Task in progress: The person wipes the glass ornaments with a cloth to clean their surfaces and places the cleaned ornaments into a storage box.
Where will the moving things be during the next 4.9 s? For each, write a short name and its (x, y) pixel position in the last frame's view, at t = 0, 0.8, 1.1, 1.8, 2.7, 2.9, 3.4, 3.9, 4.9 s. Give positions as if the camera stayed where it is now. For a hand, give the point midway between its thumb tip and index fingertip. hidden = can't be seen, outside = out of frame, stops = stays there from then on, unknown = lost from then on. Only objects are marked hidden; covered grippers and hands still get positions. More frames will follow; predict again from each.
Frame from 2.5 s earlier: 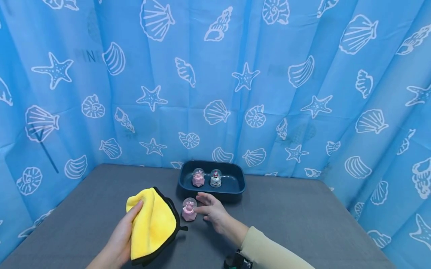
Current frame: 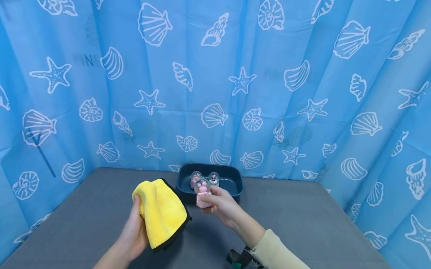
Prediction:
yellow cloth with black trim: (161, 212) (177, 206) (179, 203) (175, 204) (179, 203) (177, 204) (172, 204) (176, 204) (172, 203)
glass globe ornament with pink base: (203, 194) (197, 200) (196, 205) (192, 202) (196, 201) (194, 201) (189, 204) (193, 200) (190, 208)
left hand: (150, 193) (175, 189) (187, 192) (178, 187) (188, 193) (185, 195) (176, 192) (183, 191) (175, 191)
right hand: (203, 193) (196, 198) (190, 203) (192, 202) (197, 200) (195, 200) (192, 205) (195, 204) (193, 210)

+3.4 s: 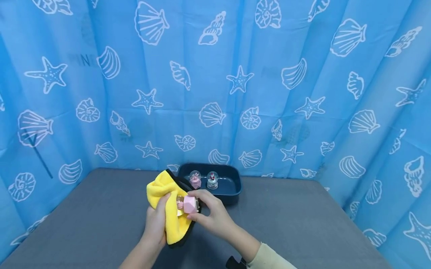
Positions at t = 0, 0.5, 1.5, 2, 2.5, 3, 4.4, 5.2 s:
yellow cloth with black trim: (170, 204) (174, 204) (170, 203) (172, 202) (173, 206) (173, 207) (176, 200) (177, 190)
glass globe ornament with pink base: (187, 204) (191, 200) (189, 207) (193, 200) (189, 203) (191, 207) (192, 200) (195, 198)
left hand: (174, 192) (181, 190) (173, 190) (172, 186) (181, 195) (180, 196) (185, 191) (180, 183)
right hand: (190, 204) (193, 204) (191, 209) (197, 204) (195, 200) (192, 206) (194, 199) (198, 200)

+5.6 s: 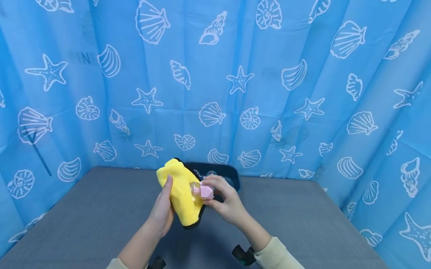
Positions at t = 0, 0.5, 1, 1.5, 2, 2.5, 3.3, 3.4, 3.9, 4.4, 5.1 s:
yellow cloth with black trim: (181, 192) (182, 195) (178, 193) (178, 198) (185, 200) (181, 195) (184, 200) (183, 200) (182, 201) (185, 202) (179, 203)
glass globe ornament with pink base: (202, 191) (198, 194) (197, 198) (199, 193) (199, 191) (204, 193) (199, 207) (199, 206) (202, 200) (203, 204) (198, 204)
left hand: (181, 177) (191, 189) (185, 187) (182, 187) (188, 186) (185, 184) (190, 192) (189, 191) (183, 186) (193, 191) (183, 188)
right hand: (206, 193) (201, 189) (197, 193) (206, 185) (203, 185) (208, 185) (199, 196) (199, 196) (204, 194) (197, 201) (200, 203)

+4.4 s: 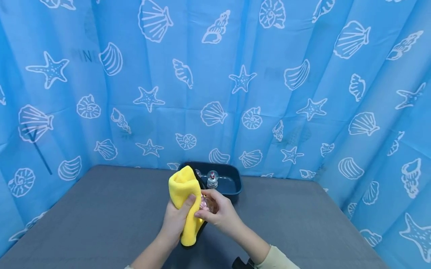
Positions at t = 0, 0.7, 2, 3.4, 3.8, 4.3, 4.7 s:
yellow cloth with black trim: (187, 202) (181, 203) (179, 201) (180, 200) (182, 199) (182, 198) (179, 198)
left hand: (195, 191) (184, 188) (184, 190) (184, 189) (187, 188) (187, 189) (182, 187)

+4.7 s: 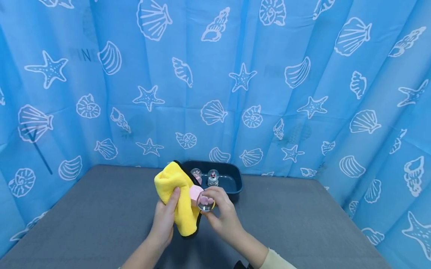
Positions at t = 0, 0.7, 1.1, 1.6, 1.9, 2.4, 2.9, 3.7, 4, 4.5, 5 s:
yellow cloth with black trim: (179, 197) (182, 200) (181, 202) (184, 207) (182, 204) (183, 204) (181, 202) (184, 200) (186, 200) (183, 200) (182, 201)
left hand: (182, 186) (188, 188) (185, 188) (189, 192) (186, 192) (191, 191) (185, 189) (190, 189) (192, 190) (187, 186) (187, 189)
right hand: (204, 204) (203, 206) (206, 207) (205, 205) (200, 201) (201, 204) (202, 202) (210, 192) (210, 194) (211, 194) (206, 198)

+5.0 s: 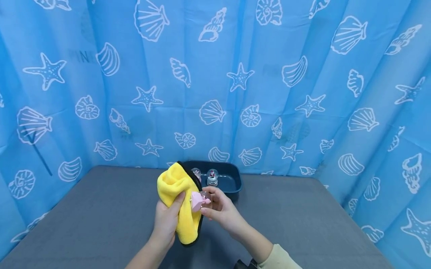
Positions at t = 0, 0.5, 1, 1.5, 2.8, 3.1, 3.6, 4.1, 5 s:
yellow cloth with black trim: (181, 201) (178, 201) (182, 205) (181, 203) (177, 205) (169, 205) (161, 208) (156, 211) (155, 212)
glass globe ornament with pink base: (201, 202) (200, 204) (203, 201) (203, 198) (209, 193) (217, 183) (232, 173) (232, 173) (230, 178)
left hand: (186, 189) (182, 188) (188, 192) (183, 189) (172, 188) (162, 189) (152, 191) (151, 195) (151, 195)
right hand: (205, 198) (207, 196) (205, 196) (210, 195) (218, 183) (227, 175) (236, 166) (234, 167) (232, 174)

